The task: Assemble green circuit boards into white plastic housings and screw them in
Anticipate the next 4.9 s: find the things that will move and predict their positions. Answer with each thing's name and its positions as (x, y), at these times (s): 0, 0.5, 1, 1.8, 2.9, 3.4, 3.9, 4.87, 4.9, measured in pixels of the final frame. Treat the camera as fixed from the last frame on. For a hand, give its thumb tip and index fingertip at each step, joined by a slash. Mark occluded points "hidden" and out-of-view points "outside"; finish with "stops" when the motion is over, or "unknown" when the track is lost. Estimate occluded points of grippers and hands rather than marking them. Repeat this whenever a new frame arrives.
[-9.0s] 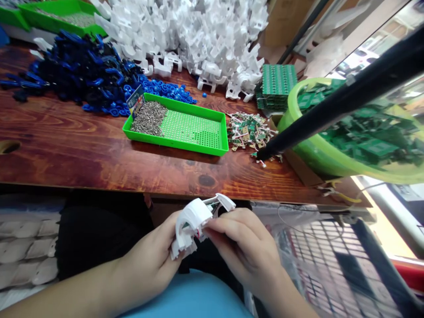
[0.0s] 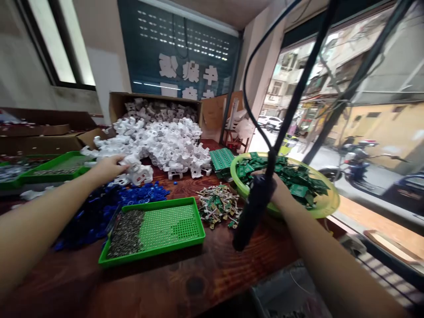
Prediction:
white plastic housing: (131, 164) (133, 166) outside (142, 317) (147, 317) (144, 314) outside outside outside
green circuit board: hidden hidden (185, 297) (183, 268) (145, 282) (142, 283) (138, 282) outside outside
left hand: (132, 165)/(129, 164) (135, 170)/(136, 162) outside outside outside/(135, 283) (138, 315)/(141, 283) (134, 315)/(128, 297) outside outside

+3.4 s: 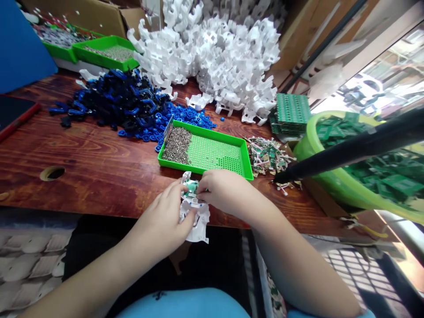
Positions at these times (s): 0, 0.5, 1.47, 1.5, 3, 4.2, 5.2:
white plastic housing: (194, 208) (194, 210) (110, 245) (109, 245) (185, 242) (194, 242) (201, 224)
green circuit board: (192, 188) (195, 186) (115, 211) (114, 211) (183, 212) (193, 215) (202, 200)
round blue plastic insert: hidden hidden hidden hidden (187, 247) (197, 249) (201, 230)
left hand: (192, 208)/(191, 188) (194, 207)/(185, 193) (103, 234)/(96, 207) (104, 234)/(96, 208) (191, 266)/(181, 212) (200, 248)/(195, 212) (217, 232)/(195, 203)
right hand: (202, 193)/(201, 199) (220, 203)/(225, 185) (134, 143)/(138, 137) (134, 143)/(138, 138) (200, 254)/(195, 251) (204, 272)/(196, 252) (274, 184)/(278, 177)

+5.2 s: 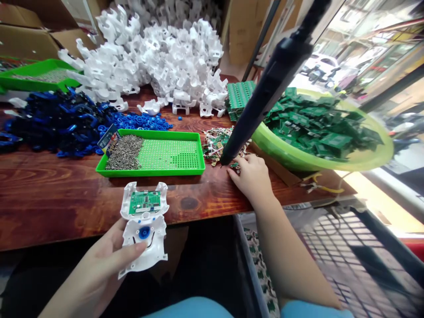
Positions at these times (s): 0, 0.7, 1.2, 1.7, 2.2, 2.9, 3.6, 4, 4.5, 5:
white plastic housing: (144, 226) (127, 221) (133, 212) (129, 212) (125, 211) stops
green circuit board: (144, 202) (126, 197) (131, 192) (128, 194) stops
round blue plastic insert: (144, 232) (126, 227) (131, 219) stops
small circuit board with red and white wires: hidden (266, 158) (264, 194) (205, 223) (162, 254) (122, 277) (118, 285) (111, 306) (99, 312) (117, 275)
left hand: (151, 230)/(147, 207) (136, 221)/(131, 201) (140, 210)/(139, 192) unknown
right hand: (231, 170)/(234, 161) (270, 164)/(271, 160) (275, 199)/(269, 194) (217, 223)/(213, 221) (169, 253)/(163, 248) (139, 282)/(113, 278) (142, 276)/(128, 280) outside/(109, 275) outside/(106, 273) (133, 285)/(117, 256)

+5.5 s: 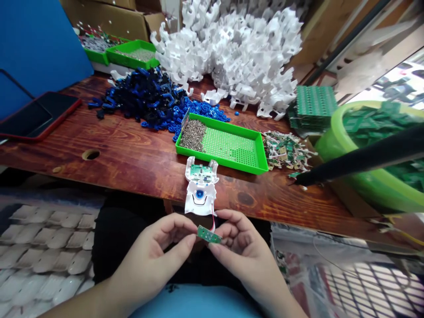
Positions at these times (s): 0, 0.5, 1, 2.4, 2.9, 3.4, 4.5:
small circuit board with red and white wires: (209, 235) (207, 235) (206, 235) hidden hidden (218, 235) (212, 247)
curved dark blue plastic piece: hidden hidden hidden (137, 142) (202, 223) (206, 236) (204, 248)
left hand: (194, 237)/(198, 235) (191, 241)/(197, 243) (189, 239)/(199, 247) (130, 145)/(125, 140) (201, 231)/(210, 220) (224, 250)/(216, 234) (208, 261)/(218, 263)
right hand: (212, 247)/(215, 217) (212, 249)/(212, 235) (219, 249)/(212, 238) unknown

